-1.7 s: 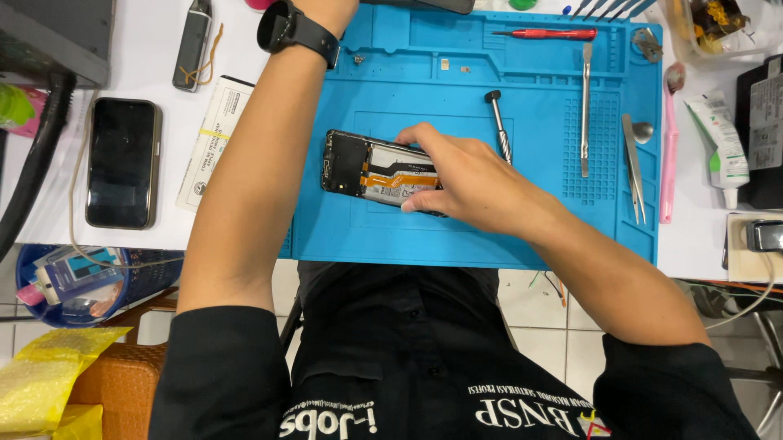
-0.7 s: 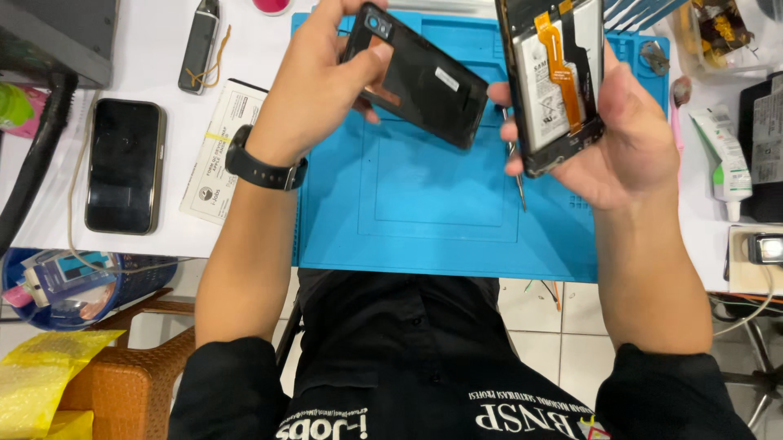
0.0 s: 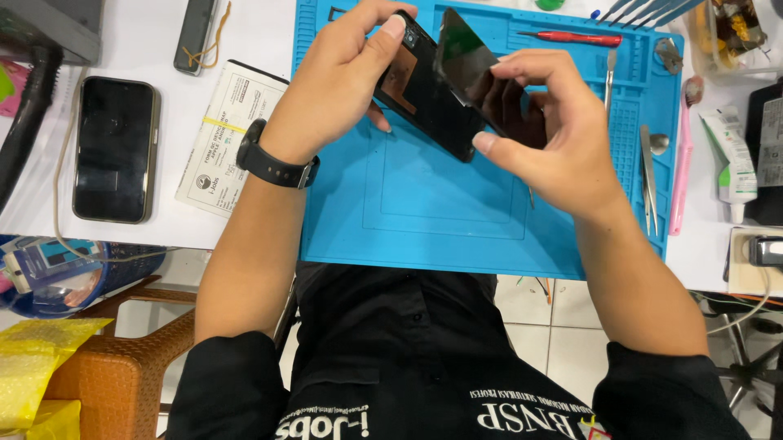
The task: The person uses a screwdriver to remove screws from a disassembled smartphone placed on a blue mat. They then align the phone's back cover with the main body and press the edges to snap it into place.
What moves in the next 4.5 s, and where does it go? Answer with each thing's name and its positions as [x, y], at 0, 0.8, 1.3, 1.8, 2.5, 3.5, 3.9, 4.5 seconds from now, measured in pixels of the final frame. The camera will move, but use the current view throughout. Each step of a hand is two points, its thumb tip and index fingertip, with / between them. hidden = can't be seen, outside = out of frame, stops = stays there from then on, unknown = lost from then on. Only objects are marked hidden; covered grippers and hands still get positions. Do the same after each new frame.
black smartphone body: [489, 86] [472, 96] [470, 100] [470, 103] [509, 109] [509, 110] [513, 113] [506, 120]
black phone back cover: [425, 93] [423, 124] [465, 95] [466, 98] [512, 76] [511, 83] [514, 95] [506, 116]
left hand: [399, 29]/[419, 16] [419, 37]/[450, 32] [446, 65]/[451, 59] [451, 71]/[445, 69] [470, 77]/[483, 63] [469, 79]/[480, 65] [488, 107]/[489, 82] [491, 123]/[491, 110]
right hand: [481, 136]/[502, 72] [448, 150]/[478, 69] [446, 147]/[479, 55] [445, 152]/[477, 59] [533, 101]/[544, 63] [538, 100]/[540, 81] [525, 113]/[536, 90] [506, 124]/[513, 108]

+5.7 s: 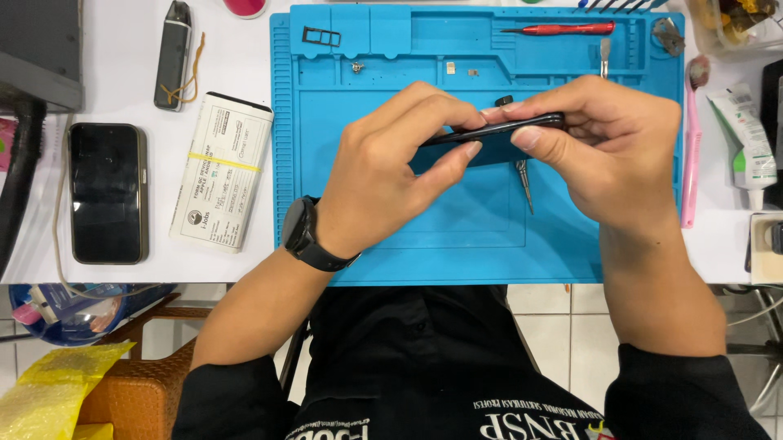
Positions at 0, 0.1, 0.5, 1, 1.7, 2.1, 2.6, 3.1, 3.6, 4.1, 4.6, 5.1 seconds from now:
black smartphone body: [492, 138] [486, 140] [495, 136] [504, 125] [501, 140] [497, 148] [500, 159] [502, 134] [502, 132] [503, 156] [488, 137] [500, 149]
black phone back cover: [492, 128] [486, 134] [495, 110] [509, 83] [500, 125] [497, 135] [500, 155] [502, 116] [502, 108] [503, 152] [488, 134] [500, 146]
left hand: [478, 142]/[479, 129] [488, 146]/[479, 131] [480, 129]/[469, 121] [475, 124]/[462, 114] [484, 146]/[467, 152] [485, 146]/[481, 126] [492, 160]/[494, 146] [488, 141]/[472, 134] [477, 140]/[467, 115] [485, 160]/[492, 137] [486, 160]/[486, 119] [485, 155]/[491, 140]
right hand: [509, 133]/[514, 111] [505, 137]/[510, 115] [568, 114]/[548, 73] [551, 117]/[557, 53] [518, 140]/[527, 110] [507, 162]/[514, 119] [514, 167]/[515, 141] [520, 124]/[538, 99] [522, 132]/[543, 99] [499, 163]/[516, 140] [518, 150]/[533, 128] [519, 161]/[533, 137]

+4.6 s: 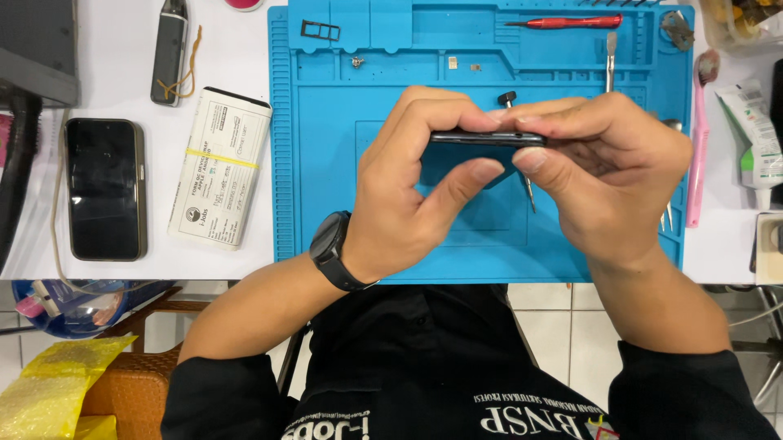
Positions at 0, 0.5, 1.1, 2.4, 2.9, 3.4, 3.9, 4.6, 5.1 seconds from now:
black smartphone body: [489, 139] [502, 151] [483, 154] [490, 139] [491, 146] [499, 144] [497, 151] [498, 153] [487, 155]
black phone back cover: [489, 136] [502, 149] [483, 149] [490, 134] [491, 144] [499, 140] [497, 150] [498, 150] [487, 149]
left hand: [488, 164]/[487, 121] [486, 158]/[492, 143] [493, 163]/[495, 133] [469, 140]/[471, 123] [483, 150]/[481, 145] [483, 144]/[476, 139] [487, 158]/[485, 148] [488, 158]/[485, 148] [490, 160]/[488, 140]
right hand: [520, 152]/[536, 129] [522, 164]/[536, 139] [499, 164]/[519, 144] [489, 156]/[500, 126] [486, 155]/[497, 139] [500, 154]/[516, 131] [493, 157]/[505, 146] [495, 160]/[504, 143] [514, 156]/[536, 126]

